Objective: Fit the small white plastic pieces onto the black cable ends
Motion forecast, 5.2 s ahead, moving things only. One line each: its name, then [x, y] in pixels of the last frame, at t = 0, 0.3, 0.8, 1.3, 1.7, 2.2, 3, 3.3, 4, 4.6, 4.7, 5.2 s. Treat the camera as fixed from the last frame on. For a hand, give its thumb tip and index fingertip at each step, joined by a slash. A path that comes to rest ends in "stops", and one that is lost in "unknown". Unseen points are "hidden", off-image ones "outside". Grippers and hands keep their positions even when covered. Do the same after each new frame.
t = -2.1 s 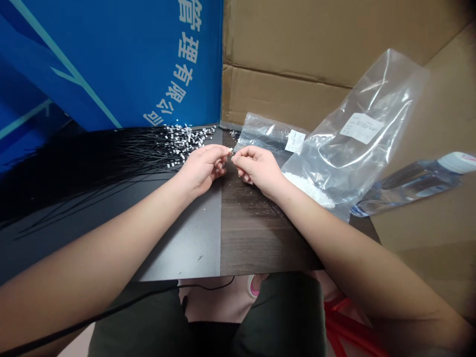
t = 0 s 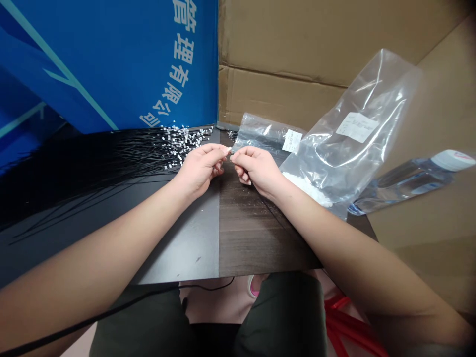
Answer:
small white plastic piece: [229, 150] [229, 150] [229, 151] [229, 151] [228, 151] [228, 151] [216, 175] [218, 173] [224, 156] [224, 148] [225, 147] [227, 152]
left hand: [232, 153]/[227, 155] [232, 153]/[228, 155] [232, 155]/[227, 157] [232, 155]/[227, 157] [231, 156]/[227, 157] [231, 155]/[227, 157] [220, 160]/[220, 161] [217, 174]/[217, 174] [226, 160]/[226, 158] [228, 149]/[224, 148] [231, 149]/[225, 148] [231, 150]/[227, 150]
right hand: [229, 158]/[237, 161] [231, 159]/[237, 161] [232, 160]/[236, 161] [231, 160]/[235, 162] [231, 160]/[235, 162] [230, 158]/[235, 161] [236, 157]/[239, 160] [237, 156]/[240, 158] [236, 157]/[240, 160] [231, 152]/[236, 156] [230, 151]/[235, 155] [234, 148]/[238, 154]

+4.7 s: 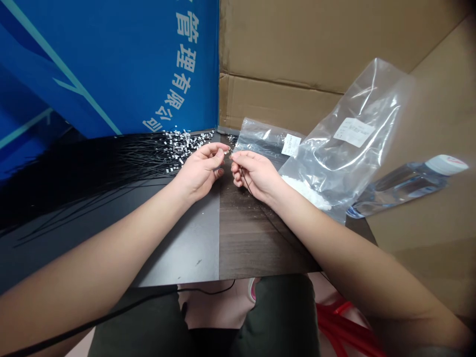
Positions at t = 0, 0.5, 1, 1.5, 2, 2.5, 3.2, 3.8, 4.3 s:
thin black cable: [264, 211] [266, 212] [273, 209] [274, 209] [272, 209] [268, 209] stops
left hand: [231, 153]/[226, 152] [231, 154]/[228, 154] [235, 156]/[231, 154] [238, 160]/[233, 157] [238, 160]/[231, 163] [230, 157]/[225, 160] stops

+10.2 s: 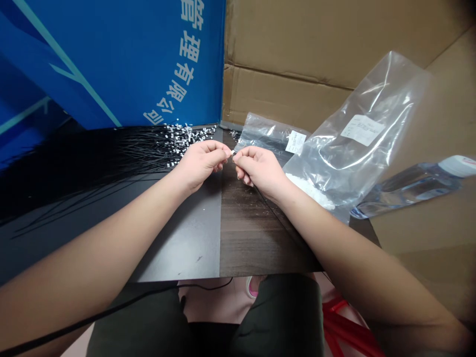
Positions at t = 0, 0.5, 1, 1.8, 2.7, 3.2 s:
thin black cable: [271, 208] [271, 208] [270, 208] [258, 223] [248, 215] [245, 217]
small white plastic piece: [232, 152] [232, 153] [231, 153] [232, 171] [236, 158] [235, 155]
left hand: [232, 158]/[229, 158] [233, 157]/[229, 159] [231, 158]/[228, 159] [231, 172]/[229, 175] [241, 164]/[234, 169] [236, 166]/[234, 167]
right hand: [234, 160]/[237, 162] [233, 160]/[238, 163] [234, 155]/[236, 161] [234, 172]/[235, 176] [237, 155]/[240, 158] [237, 154]/[240, 161]

